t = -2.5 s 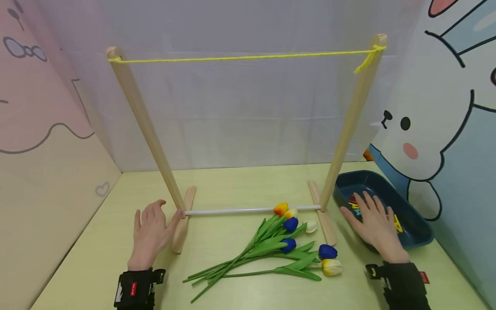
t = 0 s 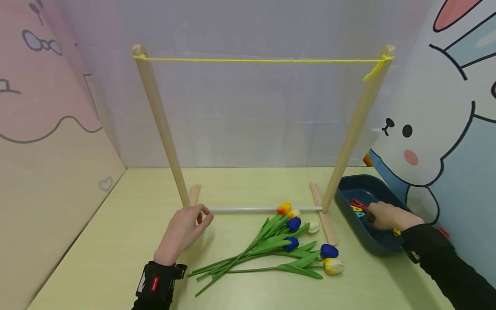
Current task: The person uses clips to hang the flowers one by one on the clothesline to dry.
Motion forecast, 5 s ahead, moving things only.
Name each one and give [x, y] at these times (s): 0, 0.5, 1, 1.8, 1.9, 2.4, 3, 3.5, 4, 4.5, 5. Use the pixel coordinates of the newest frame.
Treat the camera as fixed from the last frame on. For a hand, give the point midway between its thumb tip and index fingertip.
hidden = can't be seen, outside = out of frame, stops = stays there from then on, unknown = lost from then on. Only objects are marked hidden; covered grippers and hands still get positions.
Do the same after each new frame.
orange-yellow tulip: [254, 242] [254, 242] [254, 242] [254, 242] [254, 242] [254, 242] [253, 242] [245, 238] [241, 213] [236, 203] [227, 201]
light blue clothespin: hidden [370, 195] [344, 192] hidden hidden hidden hidden hidden hidden hidden hidden
left hand: [210, 217] [216, 222] [222, 227] [245, 251] [245, 253] [243, 257] [241, 255] [238, 244] [232, 222] [226, 212] [216, 203]
right hand: [369, 223] [364, 204] [337, 189] [328, 181] [329, 181] [328, 180] [326, 181] [326, 182] [323, 182] [314, 185] [316, 182]

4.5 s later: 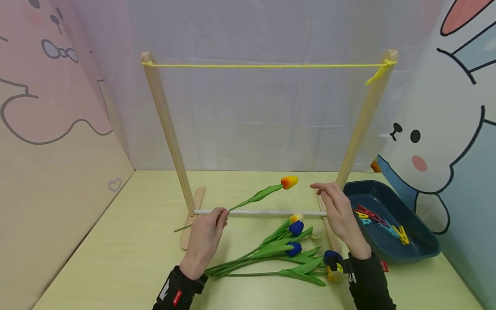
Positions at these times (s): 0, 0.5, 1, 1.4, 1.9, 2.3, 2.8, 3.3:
orange-yellow tulip: [239, 206] [230, 203] [213, 197] [199, 197] [194, 181] [192, 168] [191, 156] [193, 142]
light blue clothespin: hidden hidden [327, 191] [327, 190] [316, 176] [304, 166] [287, 134] [267, 109]
left hand: [228, 214] [218, 205] [202, 197] [193, 192] [188, 175] [187, 160] [187, 149] [190, 135]
right hand: [317, 189] [319, 186] [318, 185] [318, 185] [314, 177] [303, 162] [287, 133] [266, 110]

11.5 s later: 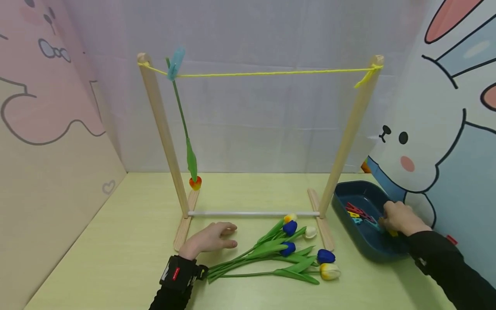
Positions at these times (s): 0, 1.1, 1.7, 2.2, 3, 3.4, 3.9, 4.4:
blue tulip: [247, 257] [247, 257] [247, 257] [247, 257] [247, 256] [246, 252] [243, 245] [243, 231]
yellow clothespin: [392, 231] [323, 189] [325, 181] [333, 188] [337, 185] [338, 185] [349, 184] [350, 185]
left hand: [236, 237] [236, 237] [241, 240] [245, 261] [243, 259] [243, 256] [241, 247] [241, 233]
right hand: [381, 221] [321, 186] [322, 182] [328, 179] [334, 176] [336, 177] [346, 176] [348, 176]

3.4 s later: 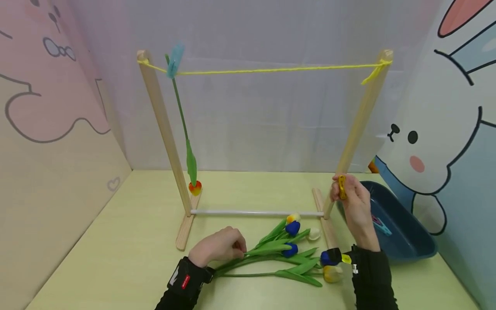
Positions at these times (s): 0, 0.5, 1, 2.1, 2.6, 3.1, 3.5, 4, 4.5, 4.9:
blue tulip: [247, 252] [245, 245] [245, 230] [240, 211] [240, 208] [229, 198] [226, 196] [220, 192] [216, 181] [214, 171]
yellow clothespin: [342, 187] [353, 186] [355, 187] [358, 186] [357, 185] [354, 184] [350, 184] [337, 183] [330, 173] [320, 162]
left hand: [244, 256] [242, 247] [242, 233] [240, 217] [242, 211] [230, 199] [224, 196] [215, 187] [218, 180] [217, 172]
right hand: [340, 178] [351, 177] [353, 177] [357, 177] [356, 177] [355, 174] [351, 174] [337, 175] [329, 166] [320, 159]

